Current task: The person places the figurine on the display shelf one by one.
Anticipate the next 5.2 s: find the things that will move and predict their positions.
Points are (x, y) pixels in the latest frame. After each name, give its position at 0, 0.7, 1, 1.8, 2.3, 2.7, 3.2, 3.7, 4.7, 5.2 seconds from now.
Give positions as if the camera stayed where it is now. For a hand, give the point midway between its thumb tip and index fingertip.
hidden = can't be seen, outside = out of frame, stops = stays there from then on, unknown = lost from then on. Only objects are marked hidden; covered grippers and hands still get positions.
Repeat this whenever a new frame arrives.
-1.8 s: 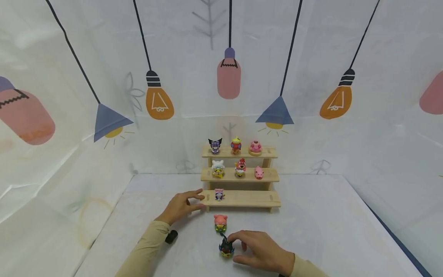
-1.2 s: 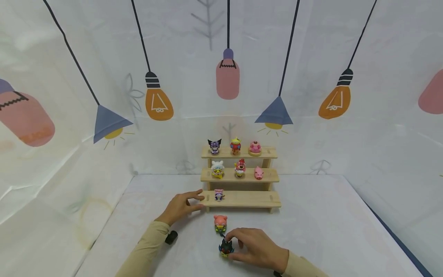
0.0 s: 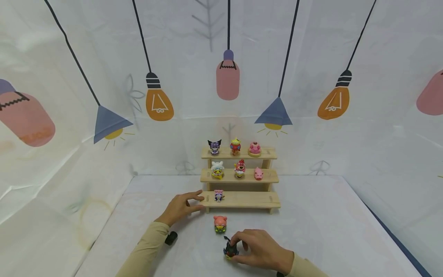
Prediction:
black and yellow figurine: (230, 249) (241, 240) (242, 229) (242, 204) (240, 196) stops
right hand: (232, 257) (242, 247) (244, 236) (244, 209) (242, 197) (241, 195) (241, 195) (241, 194) (245, 198) (232, 215)

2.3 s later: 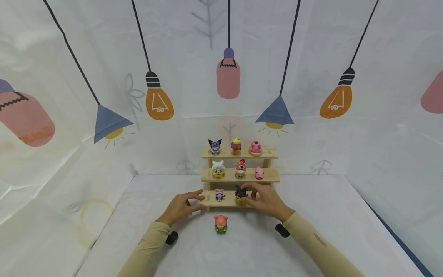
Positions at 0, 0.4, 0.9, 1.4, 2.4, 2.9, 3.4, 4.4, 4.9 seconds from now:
right hand: (242, 197) (242, 195) (242, 194) (242, 194) (246, 198) (232, 215) (226, 222) (220, 226) (219, 227)

